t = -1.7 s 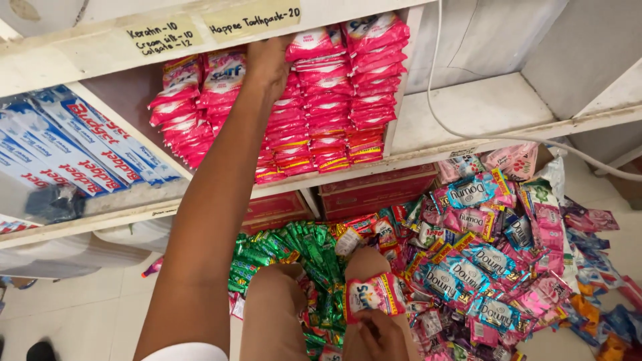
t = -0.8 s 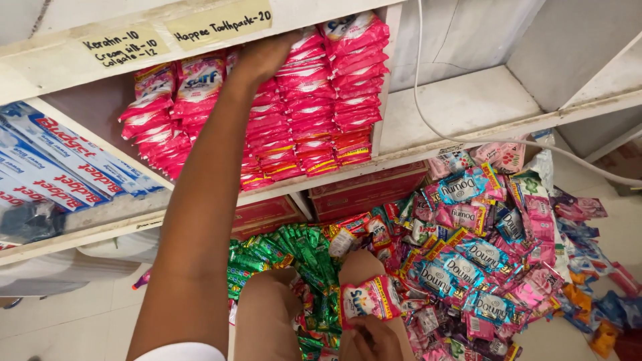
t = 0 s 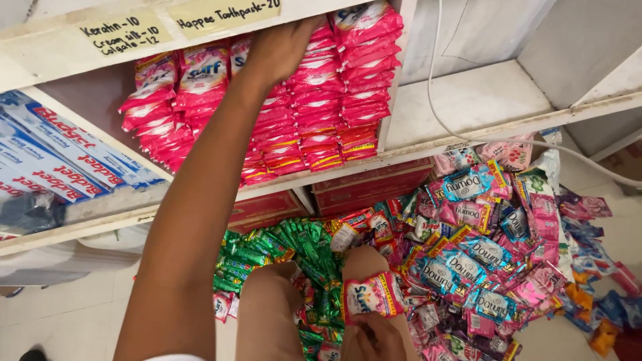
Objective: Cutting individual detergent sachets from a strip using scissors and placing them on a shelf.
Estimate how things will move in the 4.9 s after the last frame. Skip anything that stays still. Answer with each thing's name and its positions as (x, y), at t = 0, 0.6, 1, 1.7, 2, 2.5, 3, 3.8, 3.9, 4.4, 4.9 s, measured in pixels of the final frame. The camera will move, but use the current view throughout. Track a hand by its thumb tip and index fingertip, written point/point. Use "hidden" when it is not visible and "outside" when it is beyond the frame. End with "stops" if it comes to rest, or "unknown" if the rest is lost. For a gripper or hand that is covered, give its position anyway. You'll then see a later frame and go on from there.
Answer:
strip of pink Surf sachets: (372, 297) (376, 298) (346, 294) (296, 340) (286, 349) (288, 345) stops
left hand: (317, 18)/(314, 5) (348, 294)/(367, 312) (297, 284)/(301, 279) (239, 343)/(248, 340) (220, 359)/(229, 356) outside/(230, 359) outside/(227, 360) outside outside outside outside
right hand: (360, 330)/(355, 316) outside outside outside outside outside outside outside outside outside outside

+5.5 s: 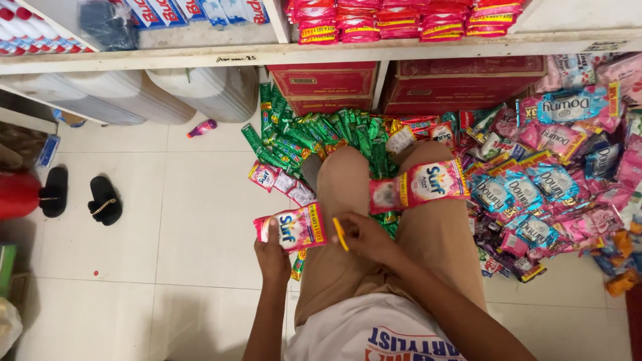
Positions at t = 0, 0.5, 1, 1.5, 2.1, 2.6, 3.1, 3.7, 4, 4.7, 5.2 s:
yellow-handled scissors: (339, 232) (341, 270) (351, 262) (351, 262) (351, 262) (351, 262) (351, 262) hidden hidden hidden (351, 273)
strip of pink Surf sachets: (419, 187) (419, 187) (419, 187) (419, 187) (419, 187) (419, 187) (419, 187) (419, 187) (419, 187) (419, 187) (405, 171)
pink Surf sachet: (292, 229) (284, 209) (349, 215) (382, 208) (390, 178) (391, 141) outside outside outside hidden hidden
left hand: (272, 221)/(280, 220) (263, 213)/(270, 211) (334, 223)/(338, 209) (359, 227)/(360, 221) (377, 175)/(383, 170) (375, 137)/(374, 114) outside outside outside (390, 188)/(394, 209) (355, 160)/(362, 153)
right hand: (335, 236)/(335, 224) (355, 280)/(351, 272) (373, 207)/(362, 208) (391, 196)/(386, 190) (402, 194)/(398, 185) (421, 186)/(412, 179) (425, 205)/(421, 198) (421, 216)/(417, 207) (421, 217)/(418, 209) (346, 290)/(344, 275) (355, 271)/(350, 258)

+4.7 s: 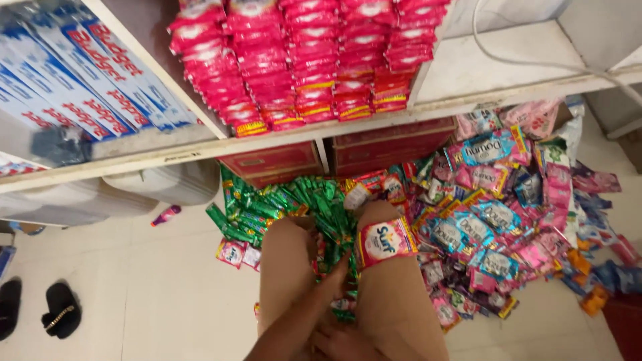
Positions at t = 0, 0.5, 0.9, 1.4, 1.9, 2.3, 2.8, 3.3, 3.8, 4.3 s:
yellow-handled scissors: hidden (319, 350) (317, 340) (330, 329) (308, 320) (305, 320) (306, 322) (300, 314) stops
strip of pink Surf sachets: (384, 242) (353, 237) (334, 247) (305, 266) (294, 271) (295, 268) (296, 267) (296, 265) (298, 264) (301, 263)
left hand: (350, 250)/(360, 270) (308, 231)/(314, 224) (274, 251)/(289, 237) (237, 287)/(255, 270) (224, 306)/(241, 285) (223, 307)/(240, 286) stops
right hand: outside/(309, 355) (323, 347)/(317, 334) (326, 350)/(319, 330) (328, 344)/(324, 334) (304, 329)/(303, 326) (300, 326)/(300, 325) (300, 332)/(300, 326) (294, 322)/(294, 317) stops

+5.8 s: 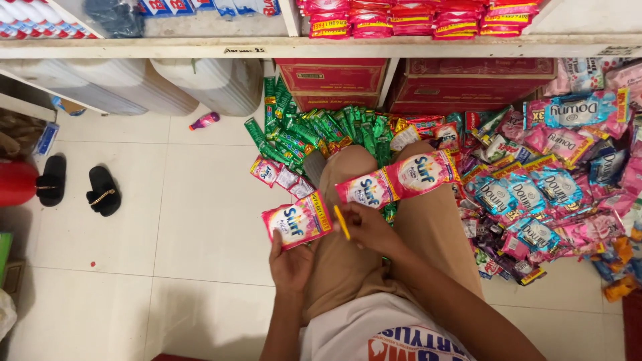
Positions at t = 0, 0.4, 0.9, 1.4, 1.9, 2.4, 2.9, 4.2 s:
yellow-handled scissors: (341, 220) (348, 280) (343, 286) (355, 281) (355, 281) (355, 281) (355, 281) hidden
pink Surf sachet: (298, 222) (277, 209) (332, 202) (374, 213) (391, 234) (395, 235) (384, 204) outside
left hand: (274, 230)/(288, 213) (254, 216)/(270, 204) (295, 208)/(316, 186) (344, 218)/(356, 201) (376, 238)/(380, 228) (389, 232)/(390, 234) (377, 214)/(377, 196) outside
right hand: (340, 228)/(336, 215) (363, 285)/(355, 275) (362, 292)/(358, 289) (397, 202)/(392, 195) (404, 215)/(405, 214) (406, 209)/(401, 204) (404, 207)/(405, 208) (410, 200)/(411, 191)

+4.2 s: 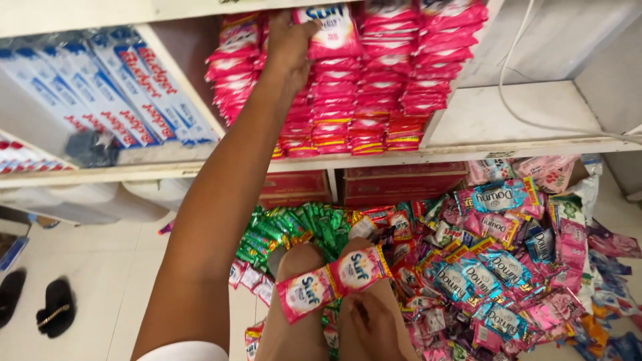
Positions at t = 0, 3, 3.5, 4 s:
strip of pink Surf sachets: (333, 281) (333, 281) (341, 286) (345, 300)
left hand: (318, 22)/(311, 5) (371, 242)/(376, 207) (331, 292)/(326, 272) (350, 297)/(355, 295)
right hand: (354, 306)/(354, 297) outside outside outside

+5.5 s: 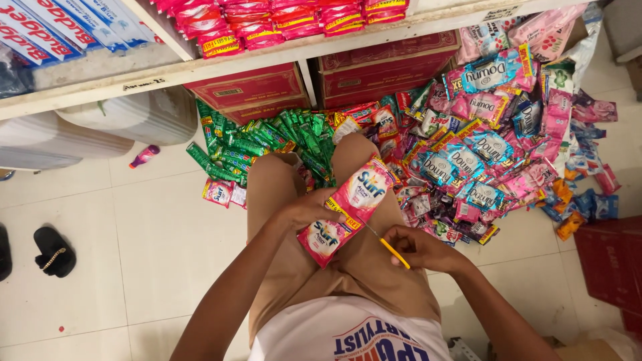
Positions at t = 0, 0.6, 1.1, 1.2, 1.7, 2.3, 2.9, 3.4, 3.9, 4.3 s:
yellow-handled scissors: (390, 249) (389, 245) (387, 243) (386, 242) (379, 236) (374, 232) (372, 231) (367, 231) stops
left hand: (344, 220)/(353, 203) (343, 221)/(353, 202) (346, 223)/(356, 204) (346, 224)/(355, 204) (347, 226)/(358, 206) (347, 228)/(358, 202) (348, 230)/(358, 201) (347, 232)/(354, 191) (348, 237)/(350, 192) (344, 237)/(349, 196)
right hand: (390, 263)/(385, 248) (389, 258)/(384, 246) (386, 254)/(382, 243) (384, 253)/(381, 242) (376, 245)/(371, 234) (371, 241)/(368, 229) (371, 241)/(371, 230) (366, 239)/(366, 229) stops

